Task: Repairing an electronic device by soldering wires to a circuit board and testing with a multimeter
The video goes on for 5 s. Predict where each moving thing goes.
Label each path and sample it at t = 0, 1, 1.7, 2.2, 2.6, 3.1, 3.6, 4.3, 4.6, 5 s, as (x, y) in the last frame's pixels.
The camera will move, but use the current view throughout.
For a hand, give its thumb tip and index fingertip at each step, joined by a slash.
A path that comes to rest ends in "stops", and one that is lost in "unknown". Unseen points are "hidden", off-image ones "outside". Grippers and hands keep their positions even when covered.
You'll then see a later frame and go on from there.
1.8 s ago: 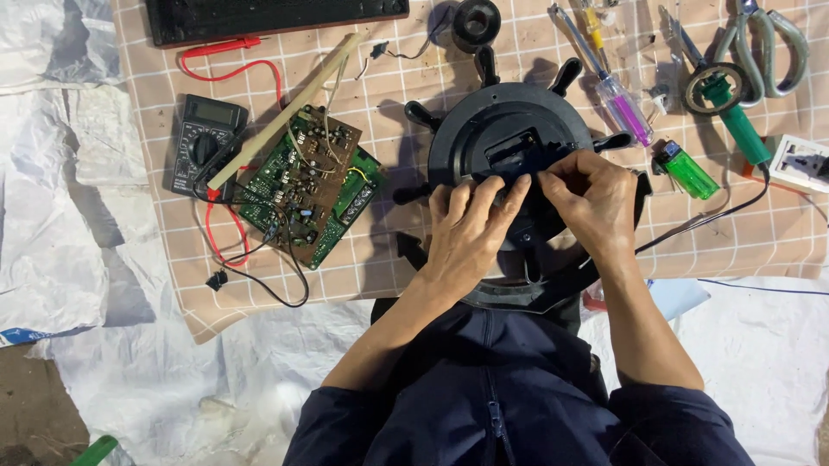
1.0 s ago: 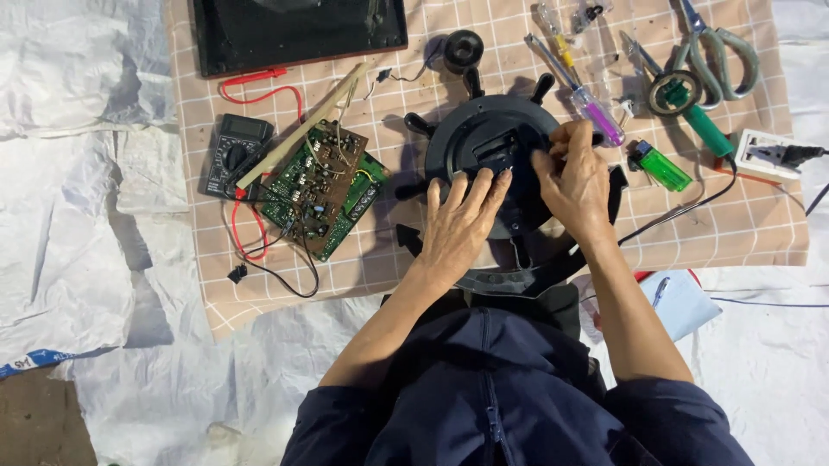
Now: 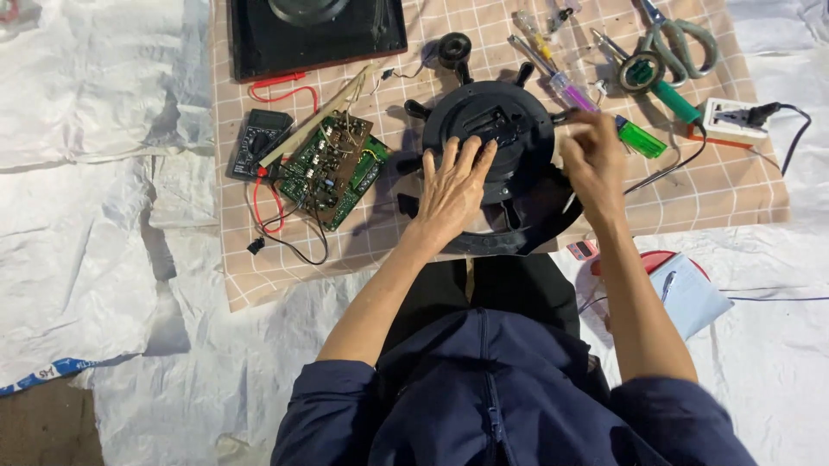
ship-wheel anchor wall clock: (490, 145) (495, 142) (493, 143) (505, 115) (539, 82) (482, 105) (465, 119) (407, 127) (365, 156) (430, 44)
left hand: (472, 181)/(492, 144) (427, 188)/(432, 163) (501, 170)/(497, 134) (524, 168)/(518, 112) (505, 147)/(489, 90) (441, 238)/(423, 162) (414, 214)/(402, 156) (361, 203)/(369, 165) (332, 227)/(345, 194) (379, 113)/(395, 99)
right hand: (566, 141)/(572, 118) (555, 228)/(557, 226) (532, 215)/(534, 206) (559, 217)/(540, 184) (524, 258)/(560, 153) (476, 251)/(473, 170) (468, 242)/(453, 201) (448, 239)/(421, 199) (423, 256)/(382, 217) (464, 179)/(440, 103)

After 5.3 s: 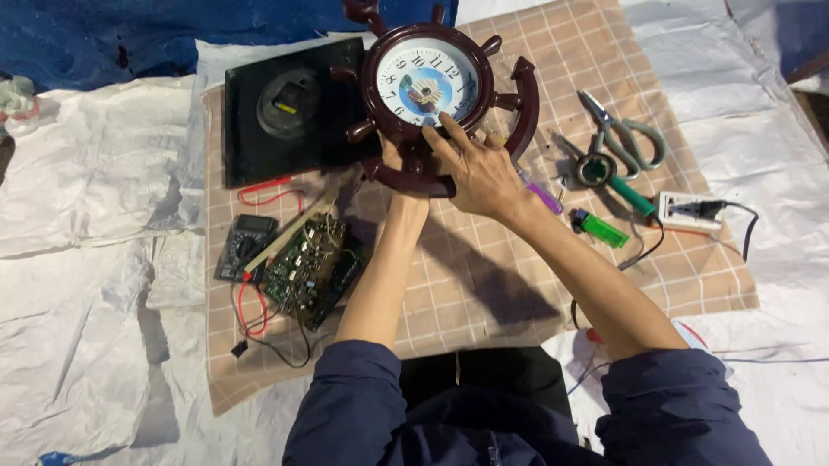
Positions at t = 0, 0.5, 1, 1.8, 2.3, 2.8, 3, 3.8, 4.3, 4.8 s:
ship-wheel anchor wall clock: (426, 91) (434, 84) (428, 89) (424, 107) stops
left hand: (381, 134)/(399, 126) (397, 127)/(418, 126) (391, 181)/(411, 186) (421, 292)/(440, 277) (410, 299)/(432, 283) (408, 300)/(432, 284) (411, 300)/(432, 283) (411, 298)/(432, 283) (239, 270)/(234, 258) (259, 256)/(248, 251)
right hand: (452, 185)/(423, 127) (461, 141)/(427, 99) (452, 187)/(424, 132) (475, 273)/(468, 261) (468, 274)/(464, 264) (465, 271)/(459, 265) (471, 270)/(464, 266) (494, 267)/(489, 251) (483, 263)/(476, 265) (486, 264)/(479, 265)

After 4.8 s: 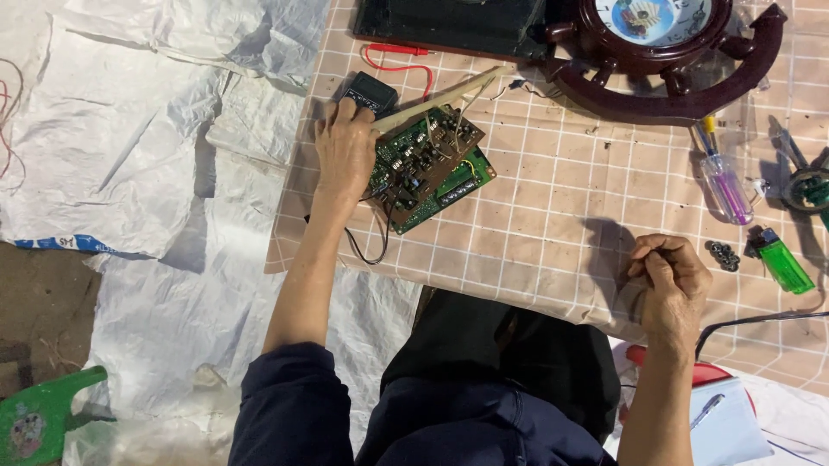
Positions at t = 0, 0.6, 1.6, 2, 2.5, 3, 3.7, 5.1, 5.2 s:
long pale glue stick: (427, 105) (449, 88) outside (774, 105) (774, 190) stops
brown circuit board with wires: (426, 163) (426, 163) (426, 163) (426, 163) (426, 163) (425, 170) (590, 197) (604, 237) (593, 231)
left hand: (375, 135)/(368, 123) (385, 148)/(391, 156) (540, 284)/(547, 281) (529, 280)/(539, 277) (516, 282)/(529, 277) (515, 279)/(516, 279) (516, 275)/(525, 259) (584, 221)/(588, 201) (602, 230)/(613, 214)
right hand: (649, 255)/(641, 254) (658, 258)/(647, 252) outside/(820, 197) (784, 151)/(809, 131) (520, 148)/(519, 141) (452, 132)/(474, 119) (649, 197)/(673, 203) (719, 253)/(701, 245) (718, 248)/(698, 241)

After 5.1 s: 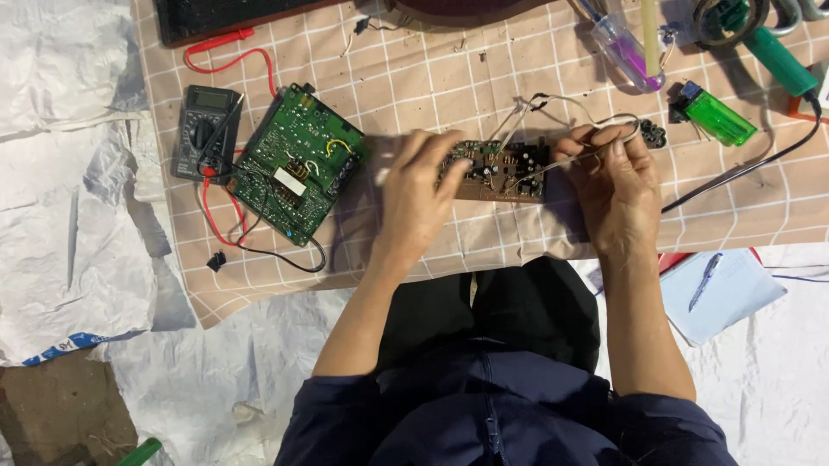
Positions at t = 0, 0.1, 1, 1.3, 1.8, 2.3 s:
brown circuit board with wires: (492, 171) (474, 170) stops
left hand: (465, 162)/(460, 138) (487, 164)/(490, 143) (501, 146)/(491, 149) (495, 160)/(484, 160) (495, 167)/(485, 161) (493, 178)/(491, 151)
right hand: (615, 142)/(597, 138) (604, 141)/(586, 139) (578, 175)/(586, 162) (573, 177)/(577, 166) (556, 190)/(566, 169) (548, 179)/(561, 150)

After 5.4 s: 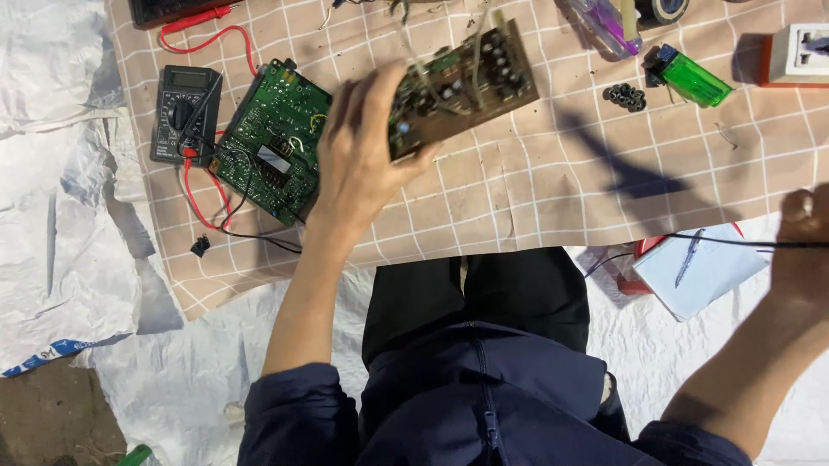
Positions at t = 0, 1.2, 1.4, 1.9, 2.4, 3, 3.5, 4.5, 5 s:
brown circuit board with wires: (456, 88) (452, 135) (452, 135) (452, 135) (452, 135) (459, 131) (461, 129) (467, 120) (468, 121)
green-handled soldering iron: hidden (770, 235) (623, 263) (540, 186) (668, 129) (652, 112) (656, 120) (626, 128) (626, 128)
left hand: (437, 133)/(397, 69) (524, 304)/(532, 253) (495, 274)/(503, 210) (427, 205)/(431, 203) (478, 67)/(475, 73) (519, 62)/(505, 67) (525, 78)/(511, 82) (510, 102)/(506, 98) (509, 101)/(508, 98)

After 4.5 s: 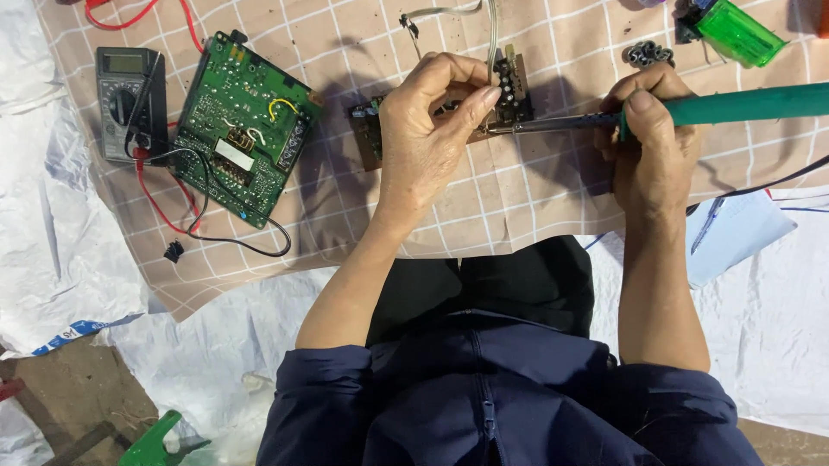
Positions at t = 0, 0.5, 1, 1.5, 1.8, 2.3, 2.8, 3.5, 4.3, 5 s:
brown circuit board with wires: (443, 114) (444, 115) (444, 115) (444, 114) (444, 114) (442, 115) (437, 117) (434, 119) (424, 125) (433, 129)
green-handled soldering iron: (648, 115) (648, 115) (647, 116) (647, 135) (644, 152) (596, 167) (548, 140) (531, 132) (512, 148) (621, 139)
left hand: (496, 89)/(492, 83) (495, 88)/(493, 84) (494, 90)/(493, 85) (494, 90)/(490, 83) (497, 92)/(494, 81) (495, 89)/(489, 86) (488, 92)/(487, 87) (482, 100)/(482, 90) (477, 107)/(477, 88) (472, 105)/(465, 90)
right hand: (634, 93)/(621, 99) (631, 93)/(619, 98) (627, 97)/(614, 104) (617, 112)/(611, 122) (602, 133)/(604, 139) (554, 155)/(551, 147) (516, 122)/(517, 122) (487, 132)/(498, 123) (468, 151)/(482, 135) (562, 127)/(560, 121)

